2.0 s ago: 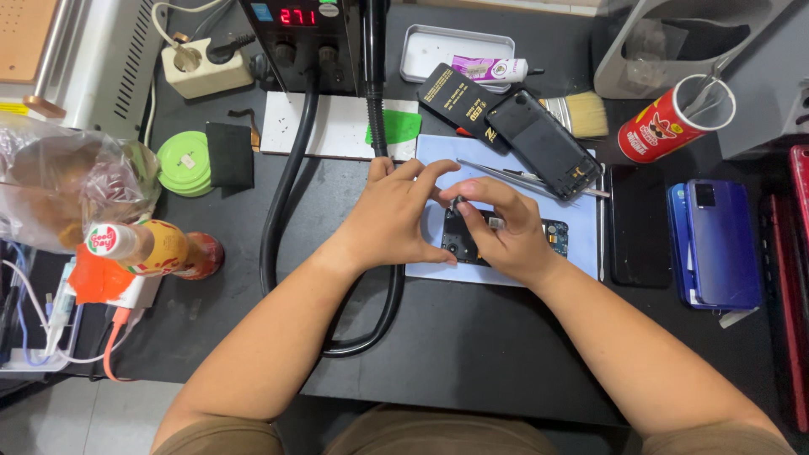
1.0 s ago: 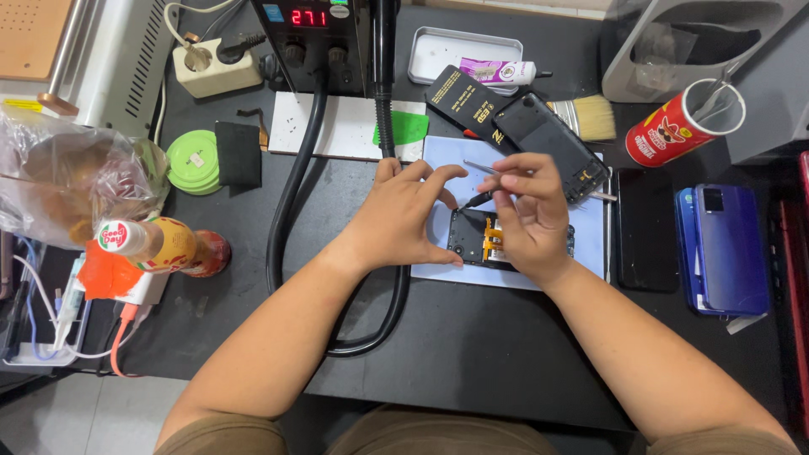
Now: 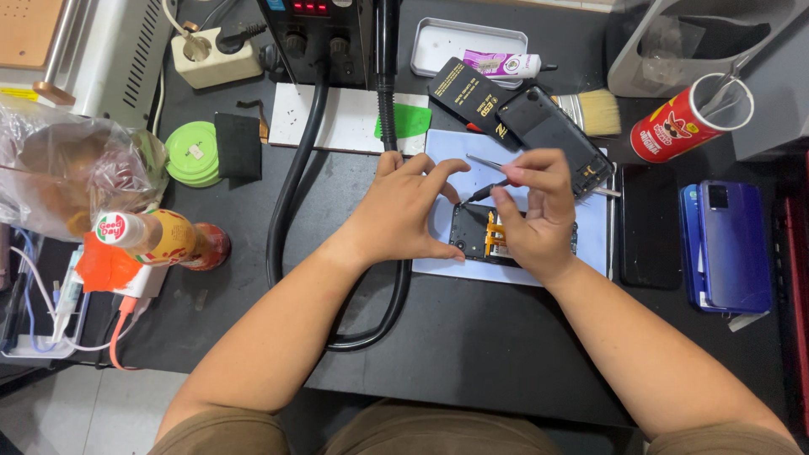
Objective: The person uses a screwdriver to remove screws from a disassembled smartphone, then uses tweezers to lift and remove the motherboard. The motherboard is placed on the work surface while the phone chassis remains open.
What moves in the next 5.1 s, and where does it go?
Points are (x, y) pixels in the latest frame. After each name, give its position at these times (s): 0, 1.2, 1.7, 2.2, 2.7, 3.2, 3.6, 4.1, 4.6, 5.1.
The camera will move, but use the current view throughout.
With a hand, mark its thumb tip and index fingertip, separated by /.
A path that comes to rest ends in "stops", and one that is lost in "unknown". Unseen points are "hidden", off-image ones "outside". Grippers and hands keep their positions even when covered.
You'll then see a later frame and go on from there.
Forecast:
black screwdriver with red cap: (501, 185) (510, 170) (511, 169) (511, 171) (511, 171) (508, 170) (510, 169) (491, 192) (482, 202) (479, 208)
left hand: (459, 264)/(467, 168) (461, 211)/(453, 203) (461, 204)/(454, 195) (461, 201)/(452, 197) (456, 206)/(451, 197) (457, 204)/(457, 191) (465, 205)/(460, 189) (459, 272)/(461, 200) (461, 271)/(456, 205) (462, 273)/(457, 205)
right hand: (499, 193)/(515, 173) (502, 182)/(541, 139) (505, 181)/(544, 139) (504, 183)/(543, 142) (504, 184)/(544, 143) (502, 181)/(545, 140) (502, 182)/(547, 142) (474, 207)/(506, 170) (464, 217)/(490, 182) (462, 221)/(485, 186)

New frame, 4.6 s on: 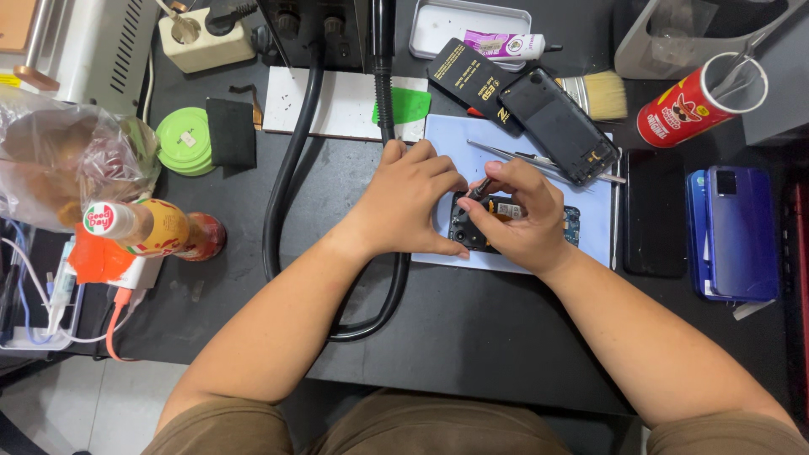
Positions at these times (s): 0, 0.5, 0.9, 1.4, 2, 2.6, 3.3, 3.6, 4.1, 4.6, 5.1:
black screwdriver with red cap: (483, 188) (480, 195) (475, 202) (465, 200) (463, 208) (475, 217) hidden hidden hidden hidden hidden
left hand: (461, 259)/(457, 192) (462, 261)/(457, 192) (462, 259)/(455, 194) (463, 259)/(451, 194) (460, 258)/(451, 195) (459, 260)/(455, 194) (459, 262)/(455, 194) (460, 262)/(453, 190) (459, 261)/(454, 187) (460, 264)/(460, 190) (452, 243)/(445, 213)
right hand: (465, 204)/(492, 168) (462, 208)/(487, 172) (456, 215)/(486, 181) (458, 218)/(464, 185) (454, 222)/(466, 196) (455, 221)/(472, 204) (460, 217)/(488, 213) (457, 227)/(467, 205) (458, 224)/(474, 206) (462, 233)/(457, 215) (462, 228)/(467, 203)

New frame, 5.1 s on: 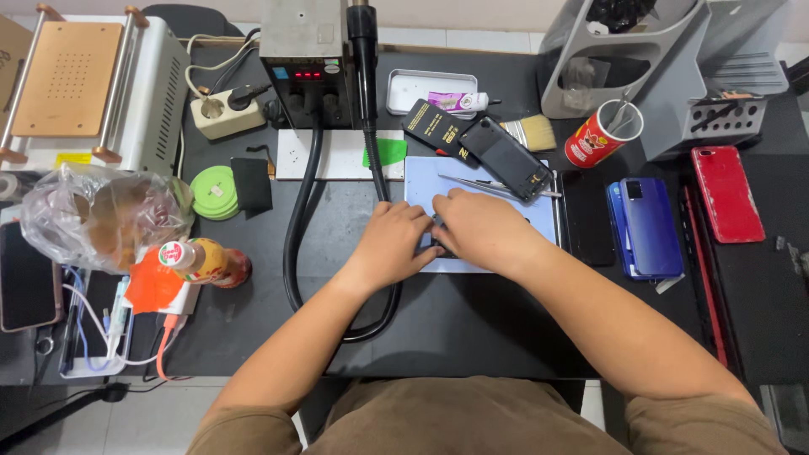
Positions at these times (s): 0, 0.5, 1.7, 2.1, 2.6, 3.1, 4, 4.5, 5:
black screwdriver with red cap: hidden hidden (483, 239) (480, 243) (501, 220) (510, 217) (547, 212) (508, 219) (514, 224)
left hand: (438, 254)/(430, 231) (433, 243)/(427, 240) (433, 236)/(432, 230) (440, 239)/(438, 223) (440, 273)/(438, 212) (436, 270)/(434, 214) (442, 265)/(446, 221) (442, 272)/(445, 223) (438, 275)/(456, 225)
right hand: (444, 239)/(445, 220) (445, 235)/(445, 227) (478, 234)/(483, 231) (475, 238)/(482, 234) (498, 223)/(505, 217) (510, 217)/(506, 205) (534, 214)/(542, 205) (517, 224)/(519, 213) (515, 232)/(513, 218)

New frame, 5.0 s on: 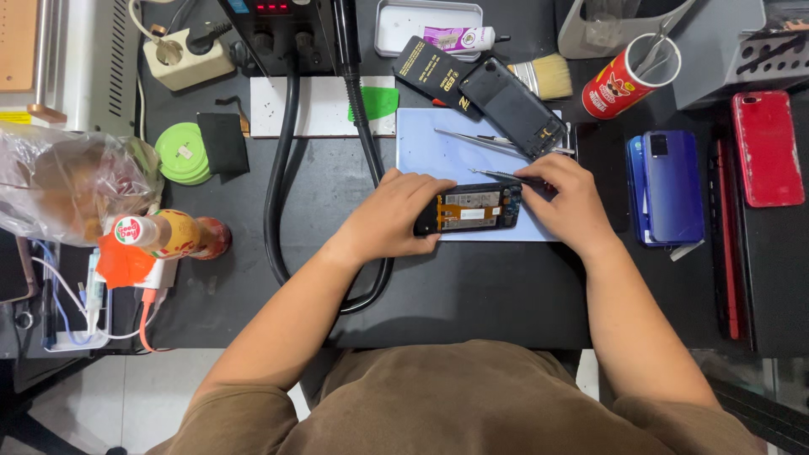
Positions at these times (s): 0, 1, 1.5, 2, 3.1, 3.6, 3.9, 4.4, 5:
opened smartphone with orange flex cable: (468, 209) (431, 171) (421, 187) (416, 184) (425, 192) (426, 191) (425, 190) (447, 183) (442, 186)
long silver tweezers: (483, 140) (483, 140) (483, 140) (483, 140) (474, 135) (553, 119) (557, 149) (573, 153) (561, 156)
small black motherboard cover: (427, 215) (407, 133) (414, 141) (407, 138) (424, 146) (423, 145) (424, 143) (455, 137) (444, 141)
left hand: (434, 240)/(454, 185) (425, 161)/(419, 132) (423, 169)/(416, 141) (413, 164)/(409, 139) (429, 173)/(424, 142) (428, 172)/(422, 143) (429, 173)/(422, 144) (474, 174)/(456, 135) (463, 179)/(443, 137)
right hand: (522, 190)/(520, 173) (475, 189)/(467, 178) (536, 161)/(541, 152) (510, 163)/(515, 155) (475, 141)/(477, 131) (563, 114)/(562, 108) (516, 156)/(538, 130) (520, 154)/(543, 136) (519, 156)/(528, 147)

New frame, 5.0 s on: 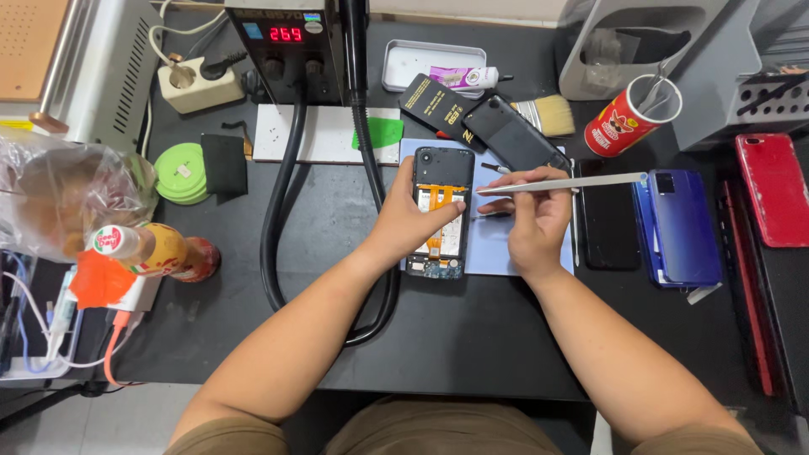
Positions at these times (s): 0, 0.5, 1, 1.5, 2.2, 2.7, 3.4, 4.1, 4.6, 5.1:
opened smartphone with orange flex cable: (440, 212) (442, 214) (444, 213) (445, 215) (441, 214) (432, 201) (420, 191) (427, 197) (442, 214) (442, 223)
long silver tweezers: (562, 183) (560, 183) (560, 182) (553, 198) (547, 175) (573, 167) (483, 158) (472, 174) (488, 187) (479, 173)
small black motherboard cover: (444, 167) (444, 167) (446, 167) (446, 170) (444, 189) (431, 170) (410, 158) (423, 166) (448, 185) (455, 186)
left hand: (462, 206)/(443, 164) (465, 206)/(442, 168) (467, 207)/(442, 168) (465, 208)/(438, 170) (464, 207)/(441, 166) (449, 186)/(429, 153) (428, 173)/(413, 143) (440, 184)/(424, 150) (461, 203)/(444, 166) (463, 193)/(453, 176)
right hand: (519, 184)/(528, 175) (516, 181)/(528, 171) (516, 182)/(528, 171) (503, 190)/(512, 180) (514, 177)/(518, 168) (543, 189)/(555, 170) (506, 179)/(504, 168) (486, 187)/(482, 173) (484, 190)/(485, 177) (467, 203)/(470, 175)

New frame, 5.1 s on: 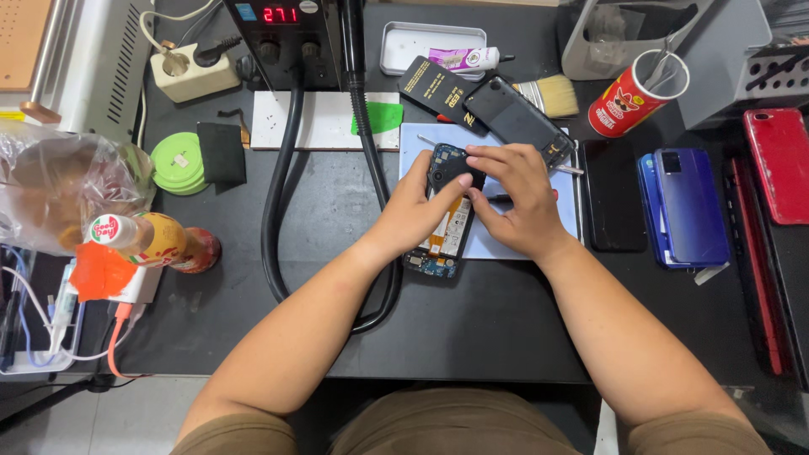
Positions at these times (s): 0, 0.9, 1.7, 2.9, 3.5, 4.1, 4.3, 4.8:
opened smartphone with orange flex cable: (444, 211) (447, 208) (444, 202) (442, 167) (437, 178) (436, 190) stops
small black motherboard cover: (456, 173) (522, 130) (498, 106) stops
left hand: (465, 180)/(455, 163) (443, 158)/(450, 167) (436, 158)/(444, 156) (435, 161)/(424, 120) (429, 161)/(432, 141) (415, 169)/(425, 154) (411, 173)/(425, 154) (407, 176)/(426, 152)
right hand: (469, 190)/(472, 161) (536, 147)/(531, 144) (497, 158)/(525, 124) (456, 216)/(476, 157) (451, 222)/(462, 170) (455, 222)/(446, 184) (454, 224)/(443, 188) (455, 227)/(441, 190)

